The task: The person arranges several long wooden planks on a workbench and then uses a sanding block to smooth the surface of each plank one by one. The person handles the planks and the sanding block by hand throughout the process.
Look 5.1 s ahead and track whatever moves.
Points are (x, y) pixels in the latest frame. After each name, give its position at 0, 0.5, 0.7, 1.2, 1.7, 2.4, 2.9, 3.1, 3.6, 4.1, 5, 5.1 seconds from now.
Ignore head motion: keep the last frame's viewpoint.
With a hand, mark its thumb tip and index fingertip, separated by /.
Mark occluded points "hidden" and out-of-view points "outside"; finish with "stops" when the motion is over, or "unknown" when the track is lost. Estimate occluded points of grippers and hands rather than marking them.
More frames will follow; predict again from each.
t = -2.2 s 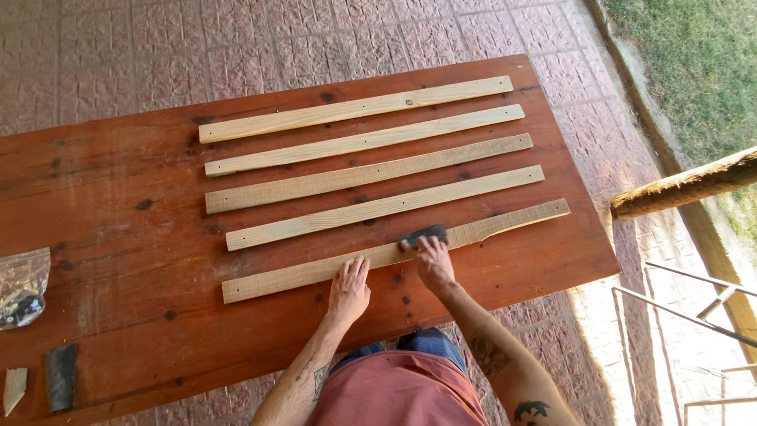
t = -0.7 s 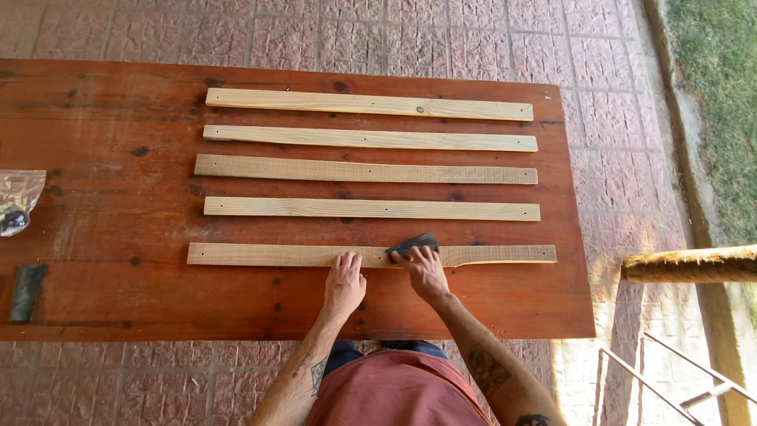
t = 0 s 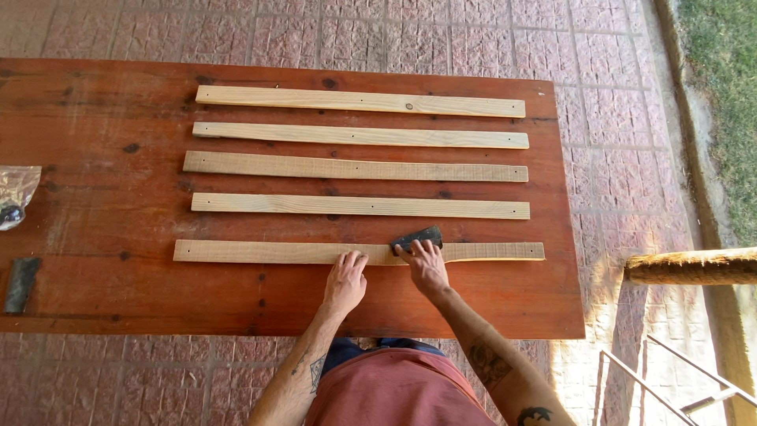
dark sanding block: (416, 240) (411, 243) (413, 246) (430, 244) (442, 241) (445, 243) (472, 238) (461, 243) (477, 245) (516, 242) (525, 247) (537, 247)
left hand: (360, 277)/(366, 259) (367, 271)/(369, 258) (378, 273)/(381, 257) (381, 269)/(386, 247) (385, 266)/(388, 247) (385, 266)/(389, 246) (386, 266)/(389, 247) (386, 266)/(389, 247) (385, 266)/(388, 247) (384, 267)/(388, 248) (444, 268)/(460, 249) (449, 264)/(466, 252)
right hand: (410, 263)/(396, 257) (409, 264)/(394, 261) (414, 265)/(399, 264) (423, 265)/(409, 258) (433, 264)/(417, 257) (445, 263)/(429, 259) (462, 260)/(446, 252) (463, 265)/(445, 260) (479, 266)/(462, 256) (504, 260)/(487, 248) (521, 266)/(505, 253) (527, 267)/(510, 253)

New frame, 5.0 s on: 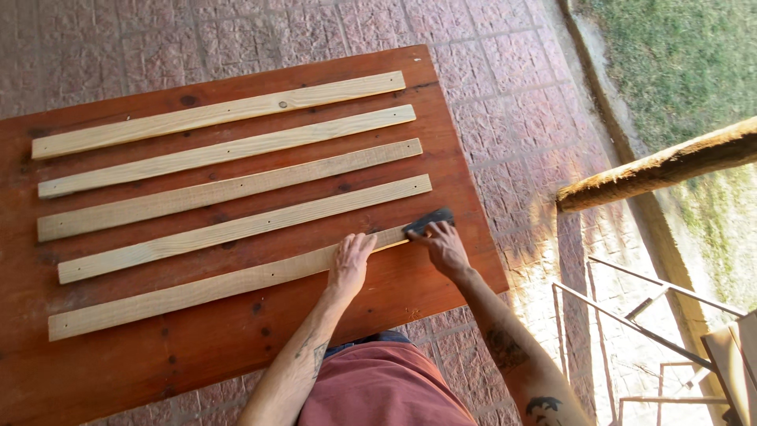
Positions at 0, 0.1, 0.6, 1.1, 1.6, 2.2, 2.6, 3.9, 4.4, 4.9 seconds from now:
dark sanding block: (428, 221) (440, 218) (445, 223) (469, 225) (447, 260) (325, 295) (180, 326) outside stops
wooden plank with a narrowed end: (267, 276) (267, 273) (267, 276) (265, 275) (269, 269) (284, 265) stops
left hand: (360, 262)/(370, 240) (364, 257)/(377, 240) (364, 250)/(377, 242) (364, 251)/(378, 243) (363, 262)/(376, 241) (319, 308)/(320, 302) (174, 354)/(171, 342) outside (154, 358)/(148, 338) (210, 302)/(205, 271)
right hand: (432, 240)/(413, 232) (438, 239)/(419, 230) (446, 243)/(429, 234) (463, 244)/(448, 233) (443, 275)/(431, 266) (332, 318)/(316, 320) (247, 335)/(232, 339) outside (173, 346)/(170, 335) (330, 279)/(324, 261)

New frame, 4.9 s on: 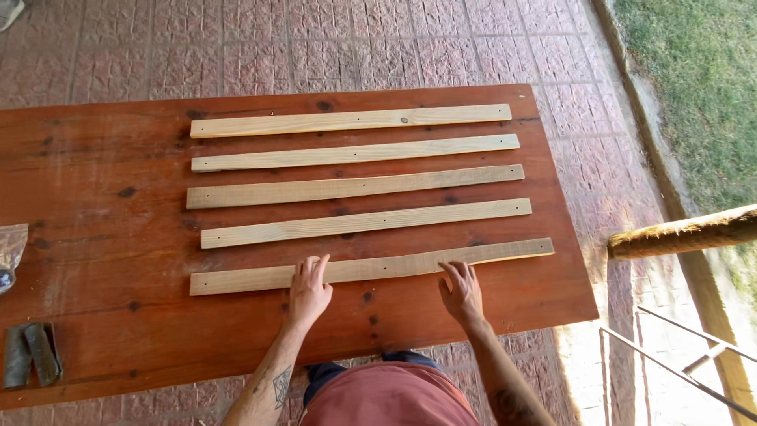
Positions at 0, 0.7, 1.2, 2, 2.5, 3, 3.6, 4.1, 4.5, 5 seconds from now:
wooden plank with a narrowed end: (382, 267) (380, 249) (372, 224) (370, 201) (368, 191) (370, 193) (364, 161) (365, 162) (362, 126) (360, 126)
pale grained wooden plank: (373, 221) (373, 221) (373, 221) (368, 205) hidden hidden hidden hidden hidden hidden
left hand: (324, 287)/(326, 259) (304, 271)/(312, 251) (297, 234)/(309, 219) (295, 213)/(304, 193) (296, 202)/(305, 183) (295, 201)/(304, 182) (292, 171)/(299, 152) (293, 171)/(301, 149) (292, 135)/(297, 111) (291, 133)/(297, 112)
right hand: (440, 281)/(438, 263) (450, 253)/(442, 230) (436, 230)/(433, 207) (438, 202)/(425, 178) (427, 192)/(420, 171) (429, 191)/(421, 172) (422, 161)/(414, 143) (420, 161)/(412, 144) (418, 128)/(409, 109) (415, 128)/(404, 104)

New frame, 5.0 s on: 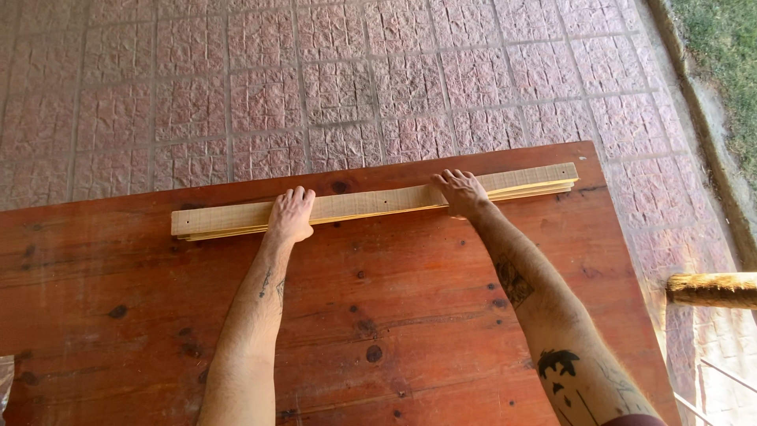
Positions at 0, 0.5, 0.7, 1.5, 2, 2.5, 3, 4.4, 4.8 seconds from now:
wooden plank with a narrowed end: (383, 201) (383, 222) (385, 277) outside outside (140, 381) (107, 352) (69, 394) (69, 394)
left hand: (302, 225)/(308, 198) (301, 250)/(307, 218) (299, 307)/(304, 274) outside outside outside outside outside outside
right hand: (450, 208)/(436, 180) (452, 231)/(440, 202) (458, 285)/(446, 252) outside/(454, 417) (363, 363)/(330, 360) (166, 305)/(130, 308) (118, 277)/(89, 286) outside outside

